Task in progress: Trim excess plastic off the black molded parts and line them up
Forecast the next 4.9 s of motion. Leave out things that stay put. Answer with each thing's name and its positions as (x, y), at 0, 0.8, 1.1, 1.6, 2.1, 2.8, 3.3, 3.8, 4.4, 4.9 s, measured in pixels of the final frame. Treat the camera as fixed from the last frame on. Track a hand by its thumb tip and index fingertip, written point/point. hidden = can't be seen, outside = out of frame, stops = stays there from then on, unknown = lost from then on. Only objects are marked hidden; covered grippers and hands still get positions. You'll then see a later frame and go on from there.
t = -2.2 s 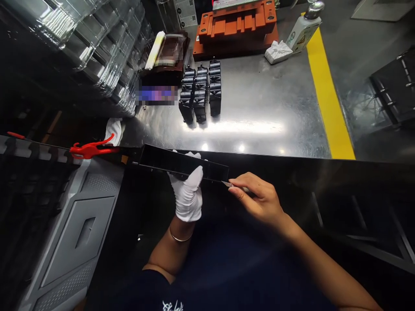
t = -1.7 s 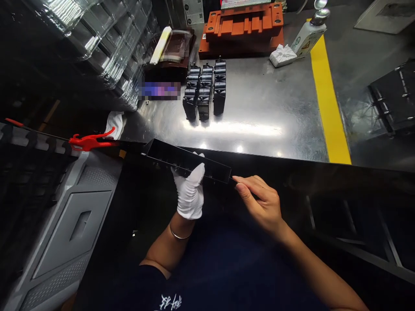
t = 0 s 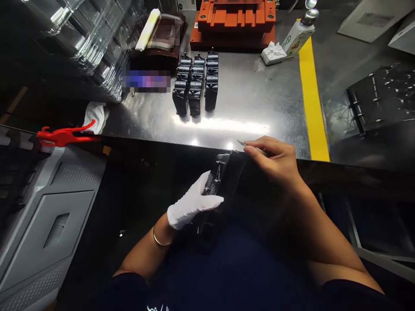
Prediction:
black molded plastic part: (219, 192) (217, 215) (221, 183) (227, 178) (227, 181) (220, 181) (223, 183) (227, 196) (226, 196) (222, 193)
slim trimming knife: (245, 145) (252, 147) (240, 156) (247, 158) (252, 178) (250, 173) (249, 182) (255, 192) (250, 196) (247, 187)
left hand: (226, 194)/(226, 176) (219, 205)/(233, 205) (225, 192)/(226, 182) (228, 186)/(222, 170) (225, 198)/(216, 166) (219, 189)/(212, 173) (220, 190)/(216, 177) (219, 198)/(223, 185) (223, 192)/(225, 180) (223, 186)/(224, 178)
right hand: (244, 153)/(240, 152) (249, 156)/(244, 156) (244, 160)/(235, 161) (250, 165)/(244, 167) (244, 188)/(260, 186) (255, 173)/(251, 180) (252, 178)/(252, 186) (255, 199)/(273, 207) (247, 214)/(258, 196) (241, 202)/(259, 194)

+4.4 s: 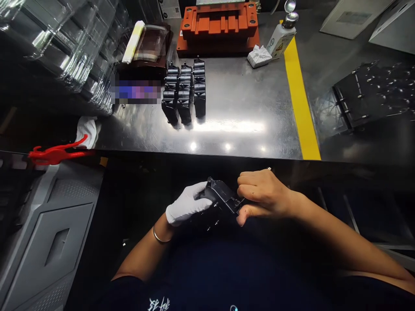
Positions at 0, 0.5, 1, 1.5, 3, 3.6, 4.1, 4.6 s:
black molded plastic part: (219, 204) (215, 201) (212, 184) (202, 185) (206, 193) (203, 190) (204, 190) (214, 185)
slim trimming knife: (240, 204) (237, 194) (248, 181) (229, 186) (228, 182) (232, 198) (232, 195) (260, 183)
left hand: (215, 201)/(218, 186) (214, 195)/(217, 185) (203, 182)/(188, 165) (199, 183)/(205, 178) (205, 204)/(210, 188) (206, 195)/(207, 180) (206, 191)/(210, 187) (197, 190)/(208, 195)
right hand: (236, 224)/(249, 202) (232, 212)/(250, 200) (230, 181)/(230, 183) (227, 178)/(219, 172) (232, 182)/(228, 191) (227, 215)/(235, 206) (228, 207)/(240, 207) (235, 192)/(236, 173)

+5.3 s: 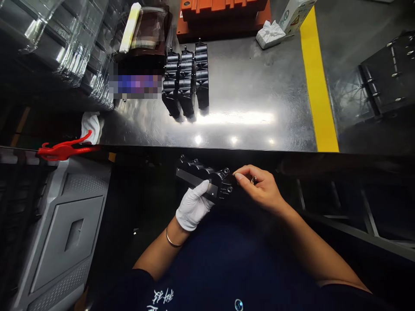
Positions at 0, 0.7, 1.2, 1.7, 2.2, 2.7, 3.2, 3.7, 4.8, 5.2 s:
black molded plastic part: (204, 179) (206, 184) (208, 187) (207, 183) (199, 178) (203, 182) (202, 181) (195, 180) (190, 180) (186, 179)
slim trimming knife: (250, 180) (233, 190) (237, 178) (250, 213) (226, 176) (231, 181) (232, 177) (218, 175) (241, 162) (228, 180)
left hand: (207, 181)/(208, 172) (210, 191)/(216, 178) (205, 186)/(213, 175) (200, 182)/(205, 174) (202, 181)/(205, 167) (201, 182)/(207, 168) (207, 183)/(209, 179) (199, 184)/(202, 180) (203, 185)/(201, 175) (202, 182)/(201, 173)
right hand: (236, 172)/(236, 178) (228, 199)/(241, 196) (236, 176)/(241, 181) (246, 205)/(255, 218) (224, 176)/(221, 184) (232, 184)/(226, 186) (231, 179)/(225, 182) (218, 173)/(215, 177) (236, 169)/(236, 164) (226, 182)/(224, 185)

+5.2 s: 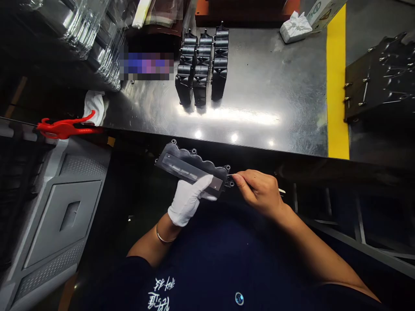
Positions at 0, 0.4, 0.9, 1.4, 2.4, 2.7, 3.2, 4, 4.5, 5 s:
black molded plastic part: (193, 171) (203, 173) (206, 178) (203, 180) (215, 203) (217, 206) (217, 206) (222, 207) stops
slim trimming knife: (236, 176) (251, 189) (253, 187) (259, 206) hidden hidden hidden (241, 204) (235, 198) (239, 203)
left hand: (211, 175)/(208, 167) (214, 178)/(216, 174) (218, 182)/(219, 177) (209, 181)/(213, 182) (221, 185)/(212, 192) (222, 187)/(214, 194) (223, 190)/(215, 196) (222, 189)/(214, 193) (221, 186)/(212, 192) (224, 186)/(216, 191)
right hand: (234, 177)/(232, 181) (243, 195)/(246, 196) (238, 197)/(247, 197) (243, 215)/(235, 196) (240, 195)/(224, 183) (239, 200)/(225, 187) (238, 190)/(228, 185) (242, 197)/(246, 214) (239, 198)/(240, 210) (231, 219)/(246, 213)

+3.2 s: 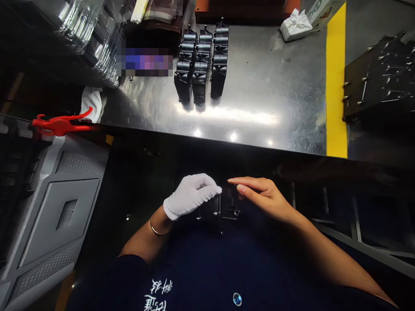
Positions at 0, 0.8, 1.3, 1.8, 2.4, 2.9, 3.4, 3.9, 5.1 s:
black molded plastic part: (217, 204) (221, 204) (219, 203) (220, 202) (216, 195) (214, 189) (213, 190) (214, 189) (224, 163)
slim trimming knife: hidden (240, 201) (234, 196) (238, 201) (237, 188) (236, 186) (241, 177) (235, 180) hidden
left hand: (222, 188)/(214, 193) (222, 186)/(213, 190) (220, 184)/(212, 189) (223, 184)/(215, 189) (218, 171)/(210, 182) (214, 163)/(210, 176) (214, 162)/(214, 175) (215, 162)/(214, 175) (206, 139)/(211, 138)
right hand: (238, 188)/(227, 183) (242, 195)/(245, 212) (238, 196)/(239, 208) (230, 217)/(245, 211) (228, 198)/(237, 197) (240, 186)/(238, 197) (239, 177)/(237, 179) (237, 184)/(234, 194) (230, 172)/(230, 155)

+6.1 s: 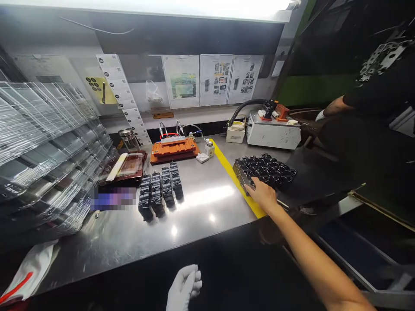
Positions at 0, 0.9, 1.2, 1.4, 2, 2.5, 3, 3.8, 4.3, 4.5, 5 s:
black molded plastic part: (244, 176) (197, 261) (200, 262) (207, 264) (204, 267) (205, 266) (203, 268) (202, 266) stops
slim trimming knife: hidden (215, 204) (208, 216) (208, 219) (217, 227) (219, 230) (220, 230) (219, 238) (222, 244) (224, 243) (223, 250)
left hand: (198, 268)/(196, 268) (175, 267)/(207, 262) (183, 264)/(197, 261) (197, 274)/(196, 263) (195, 276)/(191, 263) (195, 276)/(191, 263) (194, 277)/(190, 262) (193, 276)/(188, 261) (193, 272)/(190, 259) stops
right hand: (247, 186)/(251, 181) (216, 200)/(212, 199) (209, 220)/(205, 217) (210, 222)/(211, 221) (203, 227)/(212, 230) (206, 228)/(216, 231) (206, 228)/(216, 233) (208, 244)/(219, 248) (209, 245)/(218, 249) (211, 243)/(219, 248) (211, 251)/(219, 257)

